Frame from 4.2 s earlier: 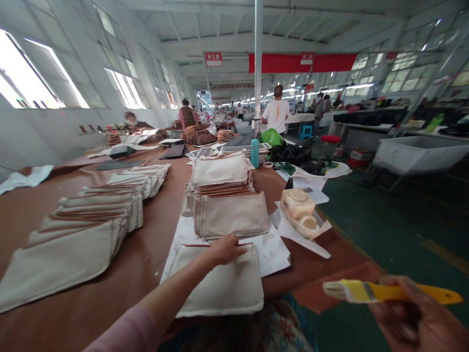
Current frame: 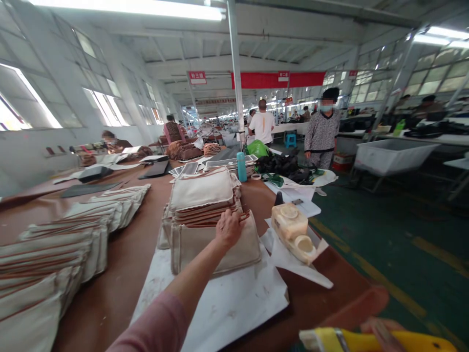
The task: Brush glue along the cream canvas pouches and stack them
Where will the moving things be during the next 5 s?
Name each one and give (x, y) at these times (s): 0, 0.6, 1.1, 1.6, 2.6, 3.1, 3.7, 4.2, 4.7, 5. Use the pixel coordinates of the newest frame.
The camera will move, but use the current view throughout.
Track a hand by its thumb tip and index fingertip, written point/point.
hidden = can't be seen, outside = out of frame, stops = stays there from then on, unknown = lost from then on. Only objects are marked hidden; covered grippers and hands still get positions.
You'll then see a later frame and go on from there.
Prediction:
yellow glue brush: hidden (397, 339) (335, 303) (395, 341) outside (370, 261) (319, 239) (329, 259) (292, 314) (306, 330)
cream canvas pouch: (218, 245) (223, 255) outside outside outside outside (193, 329) (193, 340) outside outside
left hand: (244, 222)/(239, 220) (247, 241)/(247, 243) (265, 348)/outside outside outside (217, 277)/(232, 314) (209, 273)/(206, 275) (224, 275)/(218, 282) (230, 327)/(236, 327) (233, 349)/(241, 348)

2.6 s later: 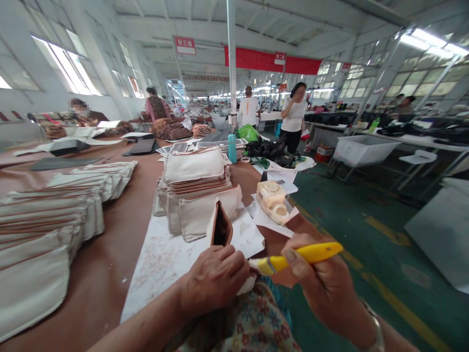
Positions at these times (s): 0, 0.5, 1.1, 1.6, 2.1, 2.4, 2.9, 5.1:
yellow glue brush: (295, 258) (317, 206) (290, 203) (294, 214) (263, 235) (271, 241) (268, 257) hidden
cream canvas pouch: (224, 256) (226, 263) (189, 264) (190, 271) (202, 293) (199, 301) (192, 296) (89, 227)
left hand: (252, 275)/(240, 277) (220, 190)/(225, 227) (202, 230)/(199, 233) (214, 231)/(209, 237) (221, 250)/(225, 252) (223, 259)/(228, 261) (228, 273)/(228, 274) (228, 190)/(222, 191)
right hand: (297, 252)/(292, 262) (315, 202)/(313, 206) (287, 202)/(286, 205) (290, 214)/(290, 213) (263, 227)/(262, 233) (268, 233)/(266, 237) (264, 252)/(260, 258) unknown

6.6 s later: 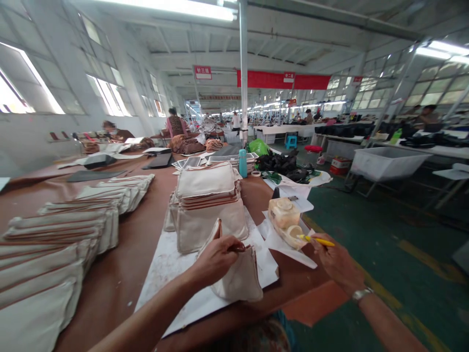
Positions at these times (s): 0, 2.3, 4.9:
yellow glue brush: (315, 241) (353, 288) hidden
cream canvas pouch: (233, 272) (240, 292) (221, 334)
left hand: (236, 256)/(245, 254) (252, 283)/(245, 280) (251, 274)/(246, 276)
right hand: (315, 242)/(312, 241) (349, 277)/(338, 277) unknown

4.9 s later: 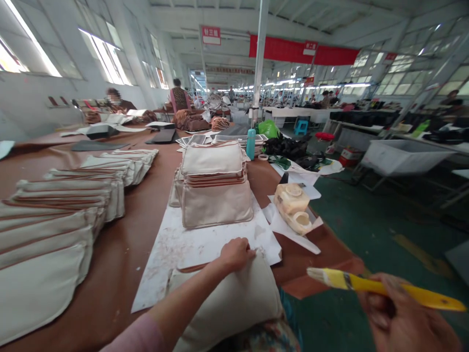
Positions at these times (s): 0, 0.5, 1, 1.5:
yellow glue brush: hidden (296, 250) (313, 251) (325, 279)
cream canvas pouch: (224, 303) (226, 309) (225, 312) (210, 315)
left hand: (253, 252)/(248, 254) (256, 267)/(257, 271) (258, 280)/(257, 284) (271, 308)/(267, 308)

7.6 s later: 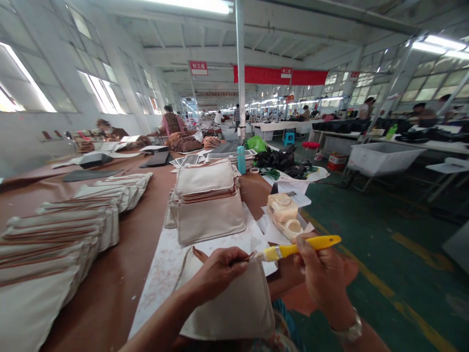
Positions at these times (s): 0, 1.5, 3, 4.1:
yellow glue brush: (297, 248) (392, 243) (305, 235) (277, 250)
cream canvas pouch: (226, 298) (233, 275) (211, 299) (217, 325)
left hand: (249, 266)/(251, 269) (220, 189)/(228, 225) (229, 261)/(227, 257) (244, 276)/(249, 276)
right hand: (296, 239)/(291, 245) (398, 229)/(390, 240) (304, 231)/(301, 236) (277, 241)/(278, 254)

